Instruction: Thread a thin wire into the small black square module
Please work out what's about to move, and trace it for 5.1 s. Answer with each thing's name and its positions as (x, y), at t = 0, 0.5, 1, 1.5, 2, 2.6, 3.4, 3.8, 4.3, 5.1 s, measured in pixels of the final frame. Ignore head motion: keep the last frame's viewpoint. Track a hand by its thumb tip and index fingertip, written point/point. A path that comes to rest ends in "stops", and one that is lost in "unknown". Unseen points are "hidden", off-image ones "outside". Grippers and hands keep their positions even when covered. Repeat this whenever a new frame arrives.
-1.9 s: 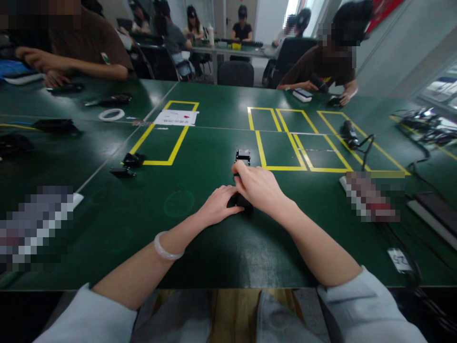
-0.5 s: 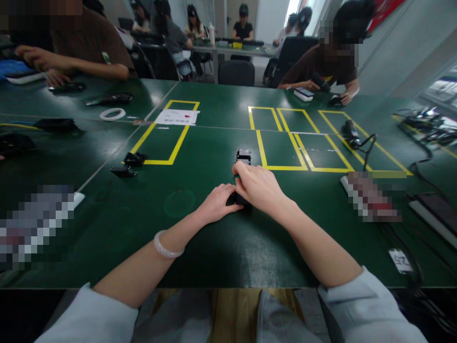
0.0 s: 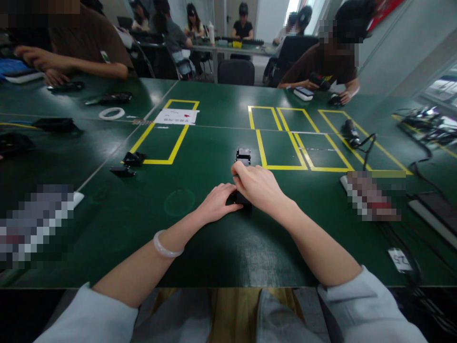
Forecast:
small thin screwdriver: hidden hidden (262, 171) (267, 186) (267, 187) (261, 190) (261, 192) (262, 191) stops
right hand: (236, 177)/(236, 174) (239, 177)/(235, 174) (258, 166)/(256, 164) (265, 181)/(262, 179) (264, 183)/(260, 181) (260, 185)/(257, 182) (260, 188)/(261, 188) stops

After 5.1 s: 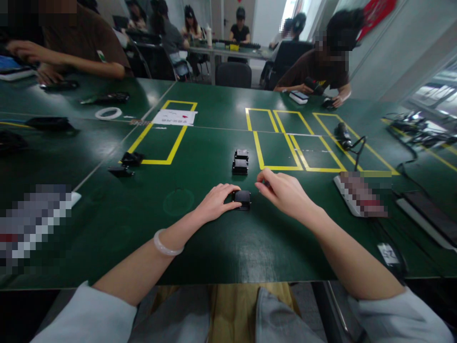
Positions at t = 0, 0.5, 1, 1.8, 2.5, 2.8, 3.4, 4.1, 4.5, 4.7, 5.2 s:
small thin screwdriver: (261, 188) (261, 188) (262, 188) (262, 187) (263, 179) (262, 180) (257, 180) (256, 178) (243, 180) (239, 186) (236, 189)
right hand: (259, 185)/(259, 184) (262, 184)/(260, 184) (261, 184)/(260, 183) (261, 185)/(258, 182) (264, 172)/(263, 172) (263, 173)/(261, 172) (257, 172)/(256, 171) (258, 171)/(255, 170) (243, 175)/(242, 175) (238, 177)/(236, 177) (233, 179)/(234, 178)

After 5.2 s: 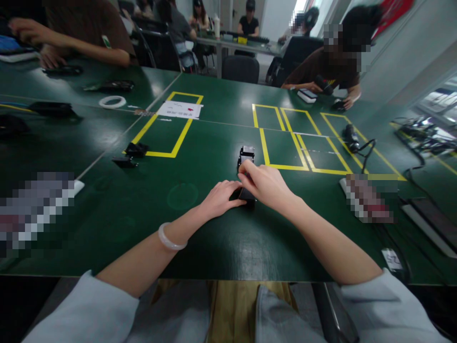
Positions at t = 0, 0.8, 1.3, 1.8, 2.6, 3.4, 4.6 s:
small thin screwdriver: (243, 186) (247, 178) (245, 180) (244, 182) (243, 182) (261, 176) (271, 177)
right hand: (240, 175)/(241, 175) (246, 171)/(243, 169) (244, 172)/(242, 172) (241, 171)/(241, 170) (241, 172)/(241, 170) (262, 168)/(259, 169) (257, 183)/(258, 180)

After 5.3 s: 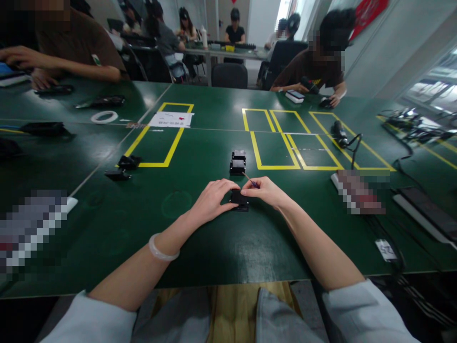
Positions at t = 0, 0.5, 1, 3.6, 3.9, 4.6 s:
small thin screwdriver: (253, 182) (252, 182) (248, 188) (262, 184) stops
black square module cover: (239, 197) (238, 197) (235, 195) hidden (108, 186) (110, 186)
right hand: (241, 193)/(244, 194) (240, 193)/(243, 194) (236, 198)/(241, 198) (250, 188)/(249, 190) stops

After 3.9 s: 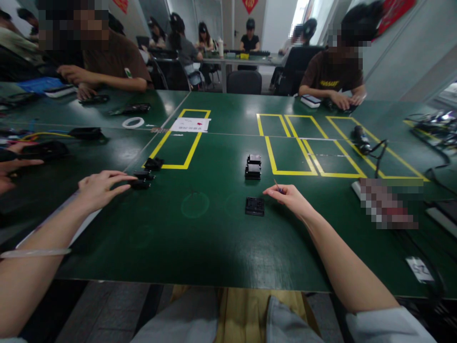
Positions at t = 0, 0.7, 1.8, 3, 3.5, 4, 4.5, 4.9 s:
small thin screwdriver: (279, 189) (280, 187) (283, 182) (284, 181) (288, 180) (291, 175) (280, 180) (275, 180)
black square module base: (254, 206) (254, 206) (245, 206) (168, 164) stops
black square module: (253, 171) (253, 171) (253, 171) (253, 171) (254, 170) (256, 177) (256, 201) (256, 204)
left hand: (130, 184)/(133, 177) (125, 176)/(127, 170) (246, 210)/(250, 199) (167, 163)/(170, 157) (252, 175)/(252, 163) (257, 183)/(256, 171) (257, 207)/(260, 195) (257, 211)/(260, 198)
right hand: (268, 192)/(265, 195) (269, 190)/(265, 193) (274, 186)/(269, 191) (274, 184)/(269, 191) (277, 181)/(273, 188) (279, 179)/(280, 186) (282, 178)/(283, 183) (279, 180)/(280, 182)

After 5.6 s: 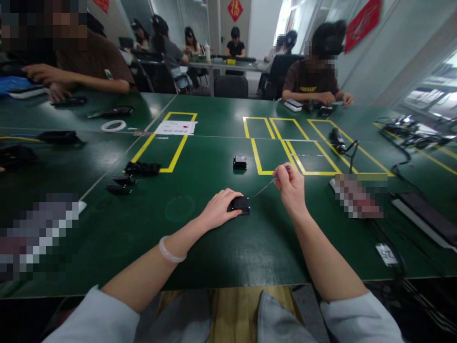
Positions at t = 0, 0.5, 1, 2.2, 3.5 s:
small thin screwdriver: (273, 181) (263, 189) (263, 190) (258, 191) (252, 197)
right hand: (278, 167)/(275, 177) (257, 186)/(259, 191) (256, 187)/(258, 191) (255, 185)/(254, 189) (252, 190)/(253, 193)

